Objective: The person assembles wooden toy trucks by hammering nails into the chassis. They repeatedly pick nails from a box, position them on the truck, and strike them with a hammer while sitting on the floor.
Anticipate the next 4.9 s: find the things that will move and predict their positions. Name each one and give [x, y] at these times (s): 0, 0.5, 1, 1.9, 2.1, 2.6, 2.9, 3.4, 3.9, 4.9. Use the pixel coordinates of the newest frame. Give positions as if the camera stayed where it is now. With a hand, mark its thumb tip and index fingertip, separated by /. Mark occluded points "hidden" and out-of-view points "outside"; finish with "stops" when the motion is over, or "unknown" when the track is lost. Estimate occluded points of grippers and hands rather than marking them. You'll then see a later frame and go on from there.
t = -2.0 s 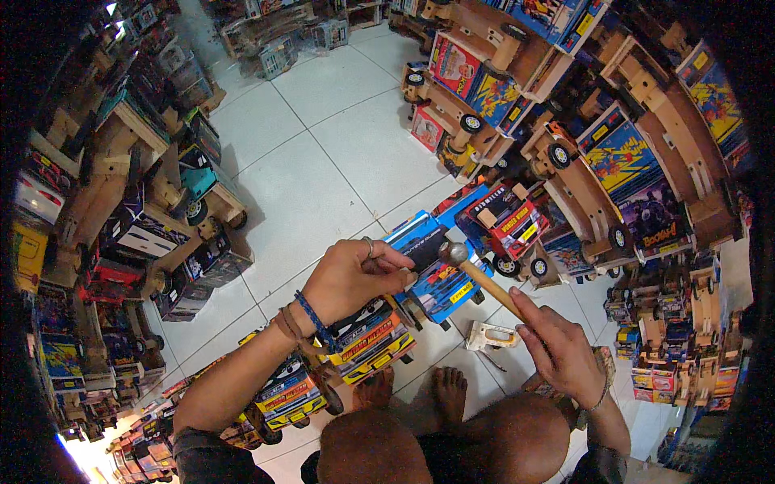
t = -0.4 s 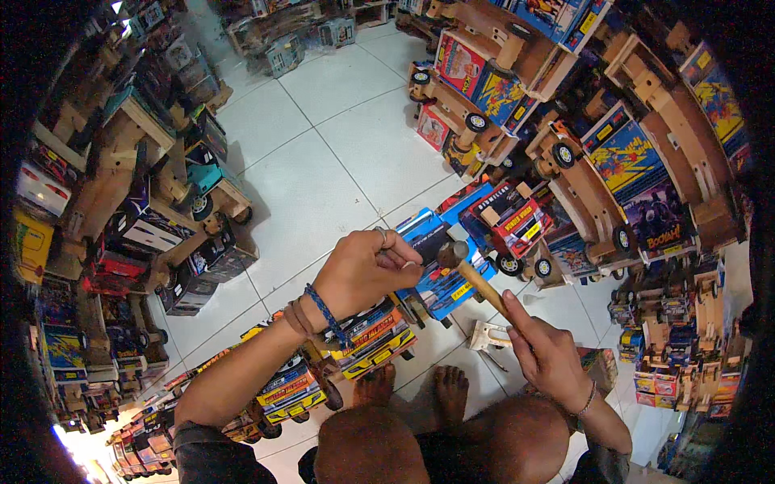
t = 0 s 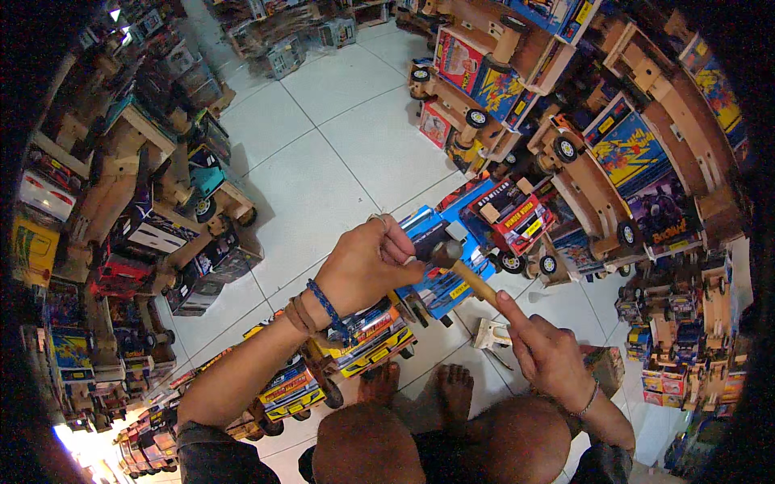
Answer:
wooden-handled hammer: [481, 287] [487, 283] [499, 278] [481, 287] [494, 270] [489, 274] [475, 288] [478, 279] [507, 284] [602, 410]
left hand: [422, 270]/[408, 254] [420, 273]/[403, 256] [422, 271]/[405, 257] [415, 271]/[399, 256] [413, 269]/[395, 252] [412, 268]/[391, 253] [411, 269]/[387, 257] [412, 268]/[383, 256] [402, 268]/[414, 256] [562, 385]/[562, 387]
right hand: [513, 338]/[504, 292] [520, 342]/[512, 293] [525, 341]/[523, 287] [520, 348]/[511, 291] [526, 346]/[524, 284] [526, 342]/[523, 283] [513, 353]/[505, 294] [517, 347]/[511, 287] [505, 337]/[530, 288] [589, 418]/[584, 418]

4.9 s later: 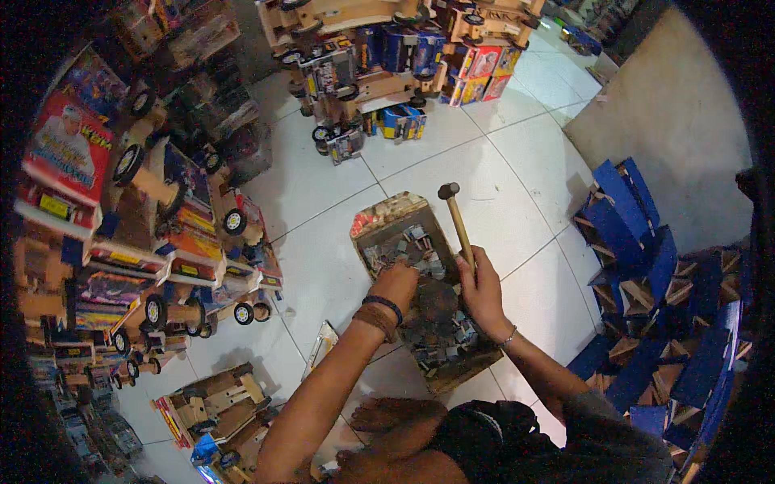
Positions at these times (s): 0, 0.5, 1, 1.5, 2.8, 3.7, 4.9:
wooden-handled hammer: [460, 229] [455, 231] [432, 219] [427, 213] [452, 223] [443, 223] [307, 325]
left hand: [405, 284]/[413, 277] [399, 245]/[398, 245] [368, 249]/[368, 255] [403, 240]/[406, 247] [407, 238]/[387, 229] [459, 344]/[464, 333] [307, 387]/[300, 369]
right hand: [460, 260]/[463, 257] [458, 262]/[462, 254] [434, 267]/[440, 255] [436, 254]/[437, 255] [454, 252]/[453, 248] [446, 253]/[448, 246] [330, 385]/[327, 366]

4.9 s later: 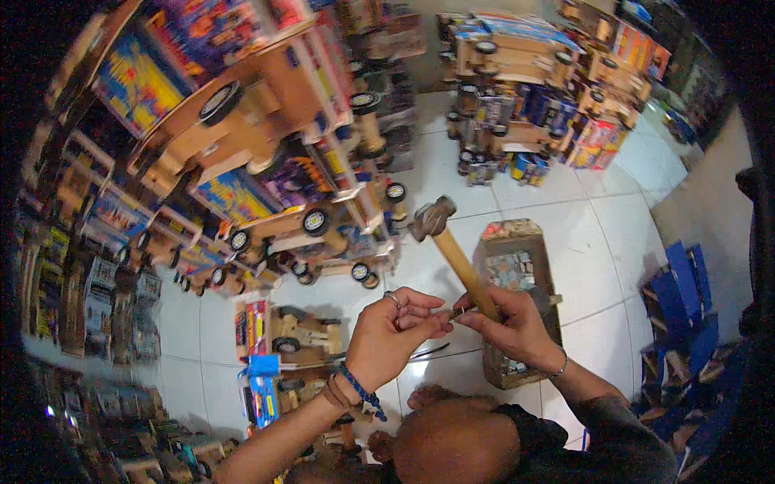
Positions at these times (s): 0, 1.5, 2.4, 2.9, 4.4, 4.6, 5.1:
wooden-handled hammer: [463, 269] [465, 324] [570, 337] [512, 215] [277, 352] [312, 321] [335, 319]
small block with nail: hidden hidden hidden [497, 249] [257, 420] [263, 419] [265, 417]
left hand: [439, 319]/[435, 305] [449, 362]/[455, 340] [527, 275]/[531, 269] [496, 248]/[495, 232] [253, 424]/[251, 415] [256, 423]/[258, 415] [261, 421]/[262, 413]
right hand: [462, 319]/[460, 307] [475, 363]/[473, 351] [555, 352]/[557, 352] [501, 260]/[498, 267] [297, 393]/[295, 380] [329, 362]/[328, 355] [354, 354]/[352, 339]

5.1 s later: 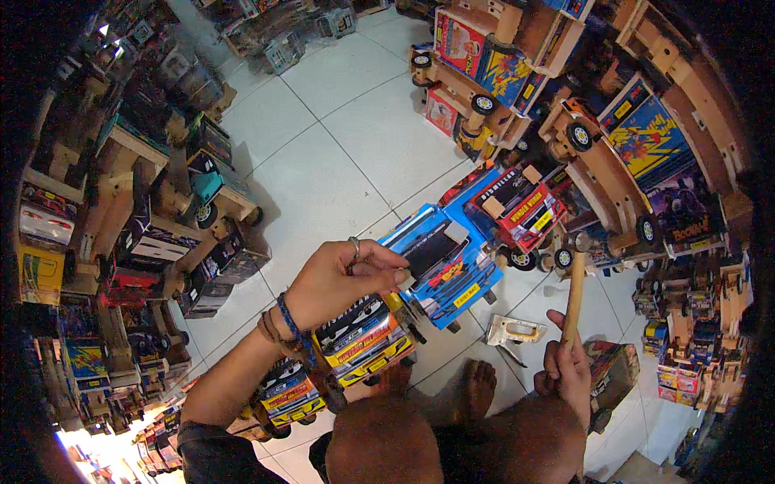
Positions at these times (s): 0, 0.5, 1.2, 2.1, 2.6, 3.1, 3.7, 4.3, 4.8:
wooden-handled hammer: [575, 294] [570, 292] [512, 291] [493, 294] [497, 295] [507, 286] [523, 283] [619, 363] [619, 419]
left hand: [401, 280]/[401, 268] [404, 281]/[405, 272] [407, 280]/[406, 271] [410, 278]/[412, 270] [409, 277]/[409, 269] [409, 276]/[411, 267] [408, 276]/[407, 268] [435, 240]/[442, 221] [545, 274]/[557, 263]
right hand: [564, 338]/[552, 314] [562, 336]/[553, 312] [548, 340]/[539, 294] [544, 338]/[519, 302] [529, 340]/[513, 300] [530, 338]/[525, 295] [539, 331]/[551, 280] [602, 398]/[621, 373] [596, 437]/[600, 431]

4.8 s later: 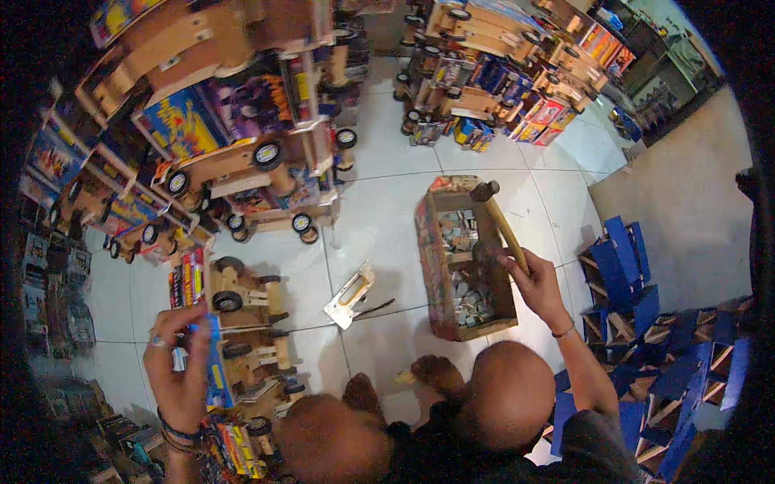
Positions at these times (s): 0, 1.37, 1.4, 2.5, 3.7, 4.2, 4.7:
wooden-handled hammer: [505, 230] [500, 261] [500, 260] [494, 275] [402, 275] [301, 325] [303, 337]
small block with nail: hidden hidden hidden hidden [395, 338] [180, 407] [213, 402]
left hand: [204, 327]/[202, 310] [491, 308]/[492, 297] [491, 309]/[491, 298] [452, 308]/[456, 301] [394, 353]/[367, 325] [180, 419]/[176, 394] [211, 411]/[214, 395]
right hand: [504, 267]/[505, 256] [506, 291]/[493, 282] [504, 292]/[491, 284] [497, 301]/[493, 289] [418, 342]/[408, 338] [330, 380]/[304, 358] [329, 382]/[317, 360]

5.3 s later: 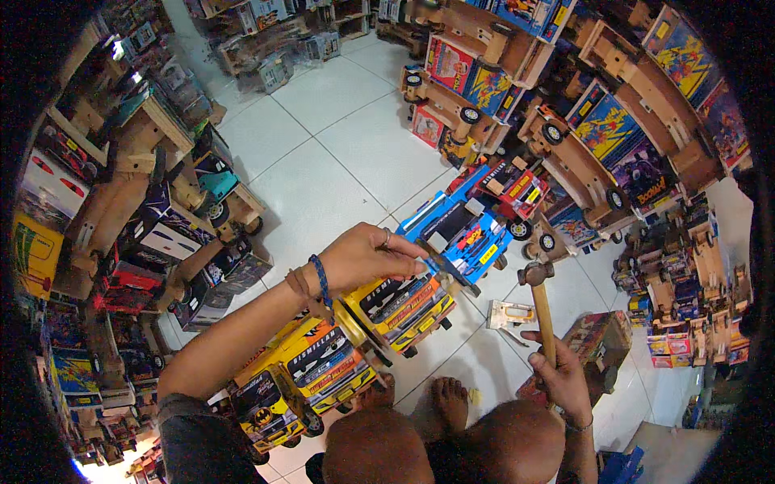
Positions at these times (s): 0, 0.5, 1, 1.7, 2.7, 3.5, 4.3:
wooden-handled hammer: [544, 316] [516, 316] [511, 306] [477, 284] [486, 278] [457, 301] [446, 266]
right hand: [529, 357]/[526, 336] [513, 357]/[510, 334] [520, 345]/[522, 323] [511, 339]/[504, 287] [513, 334]/[511, 277] [505, 344]/[484, 296] [443, 316]/[455, 296]

